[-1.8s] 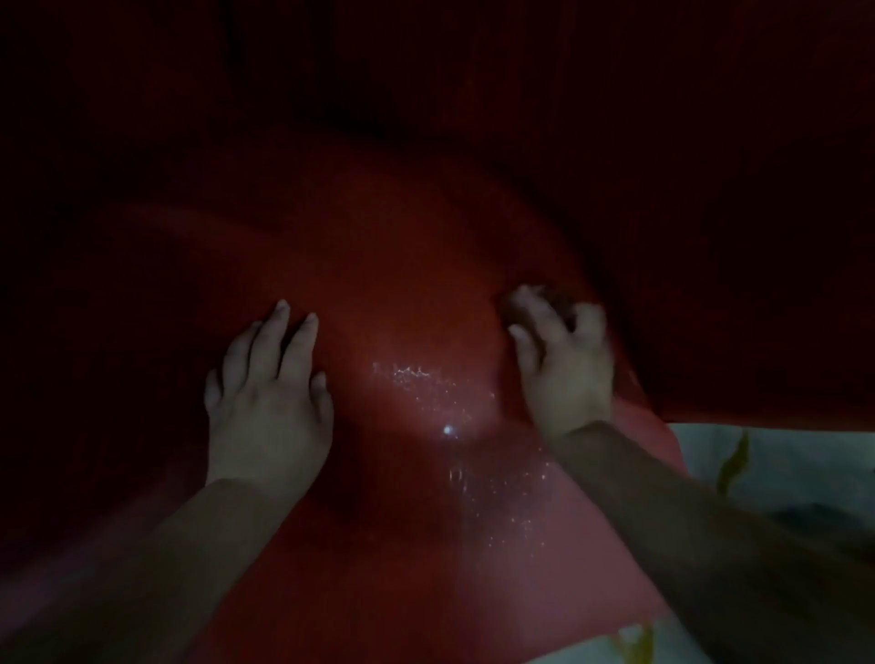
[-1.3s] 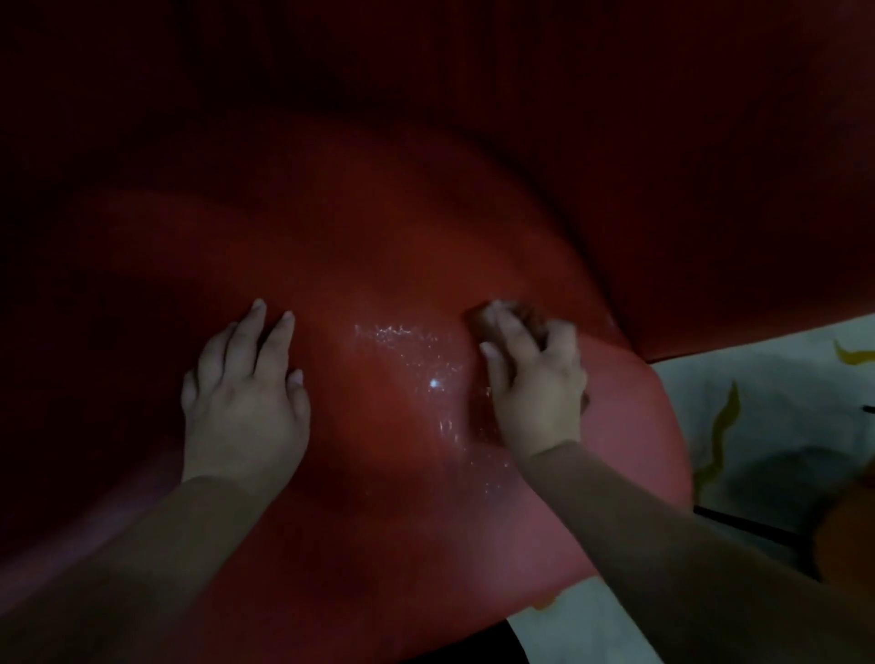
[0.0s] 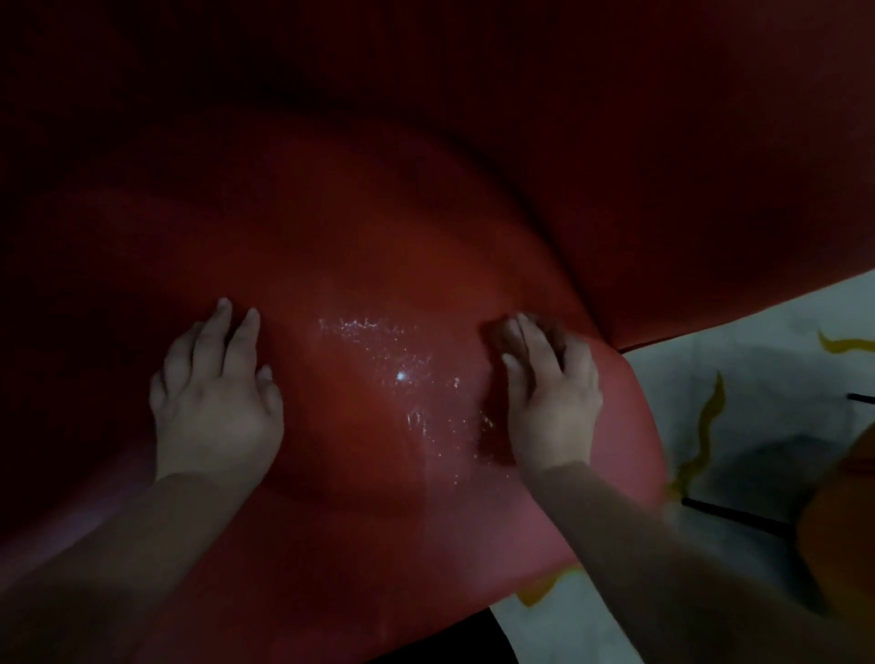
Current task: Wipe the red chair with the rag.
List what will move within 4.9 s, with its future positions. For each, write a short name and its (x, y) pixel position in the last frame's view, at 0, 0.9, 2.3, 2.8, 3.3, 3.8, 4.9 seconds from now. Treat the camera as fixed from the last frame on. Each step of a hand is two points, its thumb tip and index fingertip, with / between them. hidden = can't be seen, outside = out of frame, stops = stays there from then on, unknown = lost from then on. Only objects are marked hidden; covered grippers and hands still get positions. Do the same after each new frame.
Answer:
brown rag: (526, 348) (465, 400) (334, 357) (317, 361) (400, 420) (396, 471) (495, 446)
left hand: (263, 375)/(247, 317) (259, 423)/(244, 366) (241, 442)/(225, 385) (240, 467)/(226, 411) (233, 507)/(222, 448) (174, 562)/(156, 500) (184, 581)/(158, 524)
right hand: (510, 355)/(524, 318) (456, 399)/(493, 362) (319, 395)/(298, 354) (301, 399)/(280, 360) (373, 439)/(375, 396) (362, 486)/(372, 440) (469, 457)/(478, 413)

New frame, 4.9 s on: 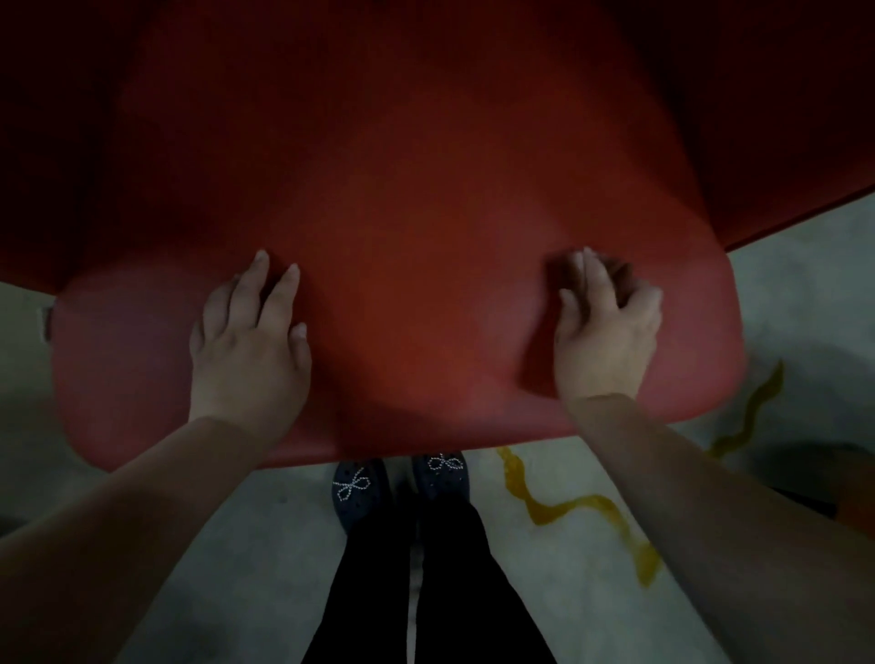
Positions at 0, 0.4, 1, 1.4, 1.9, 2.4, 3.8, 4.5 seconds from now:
brown rag: (593, 285) (370, 316) (568, 201) hidden hidden hidden hidden hidden
left hand: (295, 327)/(286, 269) (267, 343)/(250, 279) outside unknown
right hand: (565, 292)/(584, 253) (350, 351)/(339, 294) (509, 167)/(525, 24) unknown

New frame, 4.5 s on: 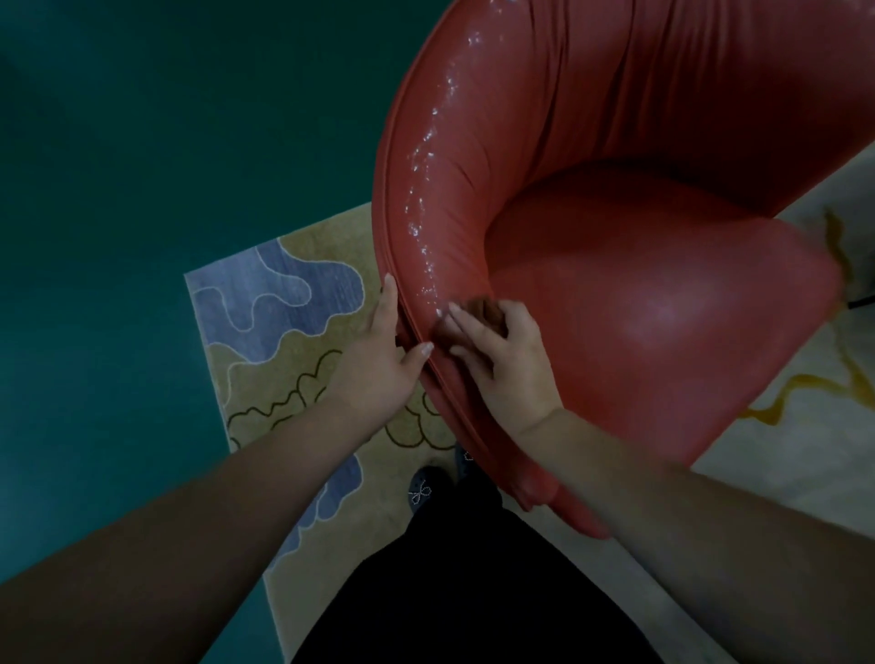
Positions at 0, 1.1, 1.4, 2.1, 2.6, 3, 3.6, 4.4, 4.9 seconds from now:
brown rag: (476, 320) (444, 276) (430, 224) (426, 231) (422, 186) (423, 167) (446, 82) (476, 35) (504, 5)
left hand: (432, 342)/(388, 267) (389, 235)/(378, 175) (389, 233)/(377, 162) (383, 184)/(384, 128) (385, 143)/(393, 97) (396, 126)/(405, 74) (409, 71)/(430, 23) (433, 42)/(458, 2) (450, 24)/outside
right hand: (461, 344)/(455, 305) (425, 301)/(420, 263) (413, 248)/(408, 211) (407, 256)/(399, 219) (403, 208)/(394, 173) (403, 187)/(396, 155) (427, 96)/(434, 66) (452, 51)/(461, 16) (479, 21)/outside

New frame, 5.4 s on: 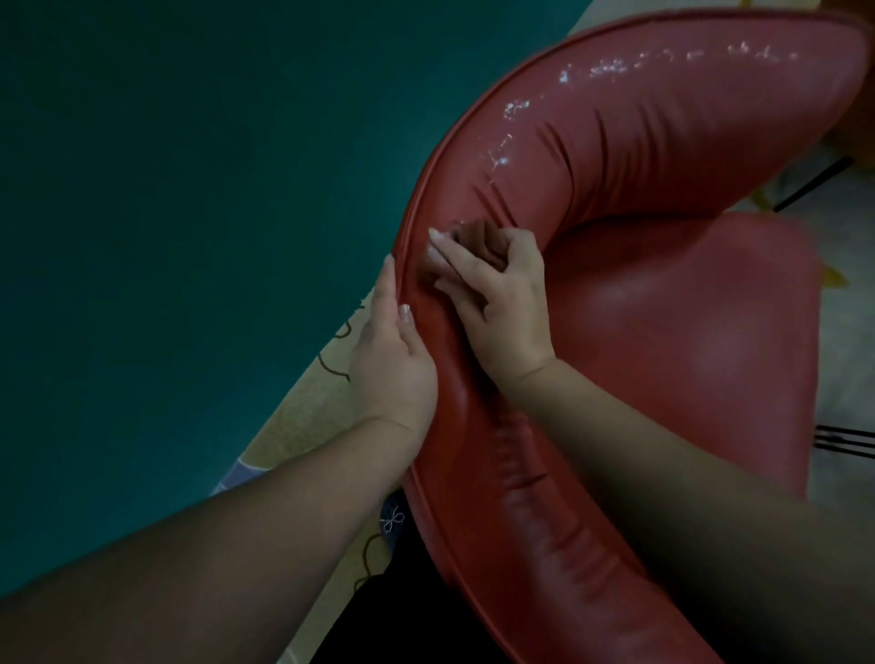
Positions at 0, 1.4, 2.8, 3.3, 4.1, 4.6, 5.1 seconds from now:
brown rag: (470, 246) (482, 192) (479, 220) (504, 189) (502, 177) (530, 121) (631, 61)
left hand: (400, 306)/(384, 253) (412, 310)/(385, 250) (409, 309)/(384, 250) (409, 310)/(384, 252) (411, 307)/(387, 250) (415, 273)/(389, 221) (505, 118)/(486, 64)
right hand: (445, 272)/(444, 231) (451, 209)/(457, 165) (452, 243)/(449, 205) (476, 197)/(480, 165) (473, 191)/(481, 153) (502, 131)/(510, 94) (604, 53)/(619, 25)

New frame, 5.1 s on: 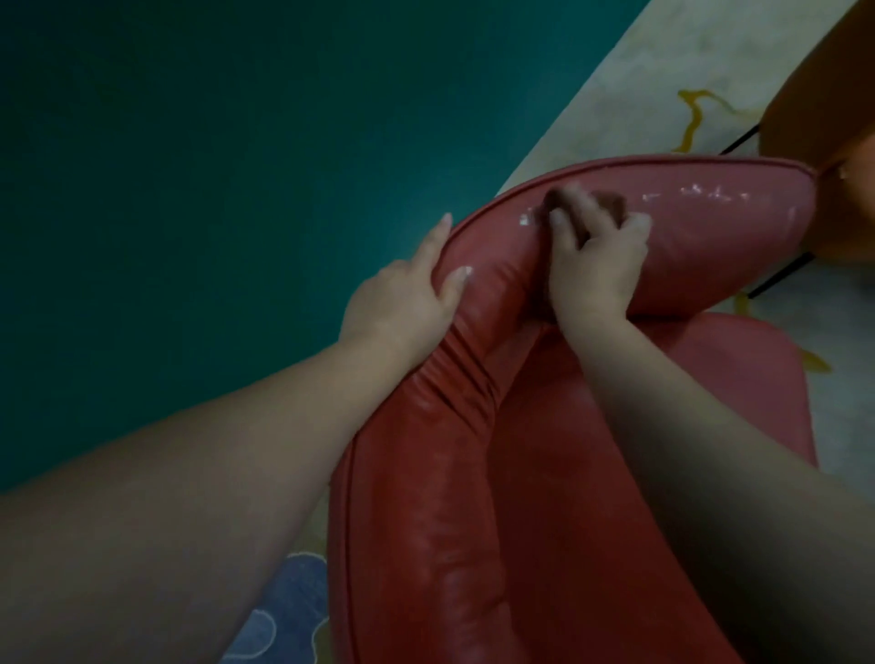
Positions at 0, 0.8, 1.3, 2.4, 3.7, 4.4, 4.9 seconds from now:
brown rag: (585, 212) (552, 220) (506, 250) (581, 230) (633, 179) (620, 181) (643, 203)
left hand: (463, 266)/(444, 214) (453, 272)/(445, 219) (448, 274)/(450, 224) (505, 217)/(508, 182) (551, 194)/(567, 157) stops
right hand: (559, 206)/(571, 180) (515, 219)/(529, 192) (470, 250)/(487, 221) (553, 223)/(580, 196) (600, 170)/(613, 155) (589, 180)/(599, 161) (612, 196)/(626, 177)

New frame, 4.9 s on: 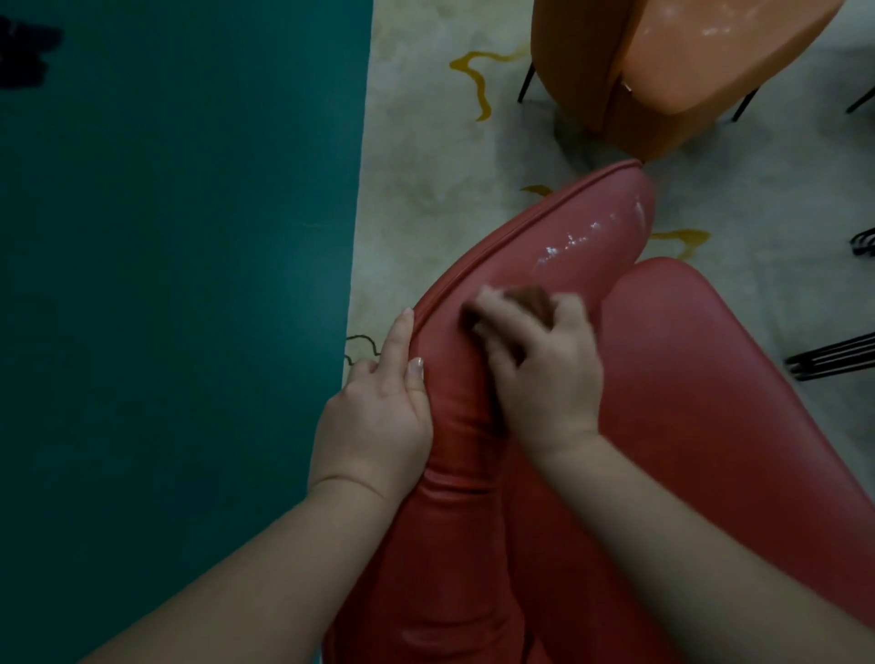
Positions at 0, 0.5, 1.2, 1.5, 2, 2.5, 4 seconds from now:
brown rag: (517, 311) (583, 231) (537, 266) (513, 300) (542, 285) (598, 273) (671, 205)
left hand: (418, 360)/(410, 303) (419, 360)/(410, 302) (418, 362)/(410, 303) (418, 360)/(409, 302) (415, 352)/(407, 295) (487, 277)/(486, 231) (560, 227)/(572, 177)
right hand: (481, 321)/(482, 289) (578, 213)/(591, 185) (508, 278)/(512, 241) (484, 311)/(491, 270) (508, 282)/(525, 248) (583, 261)/(605, 237) (648, 191)/(667, 173)

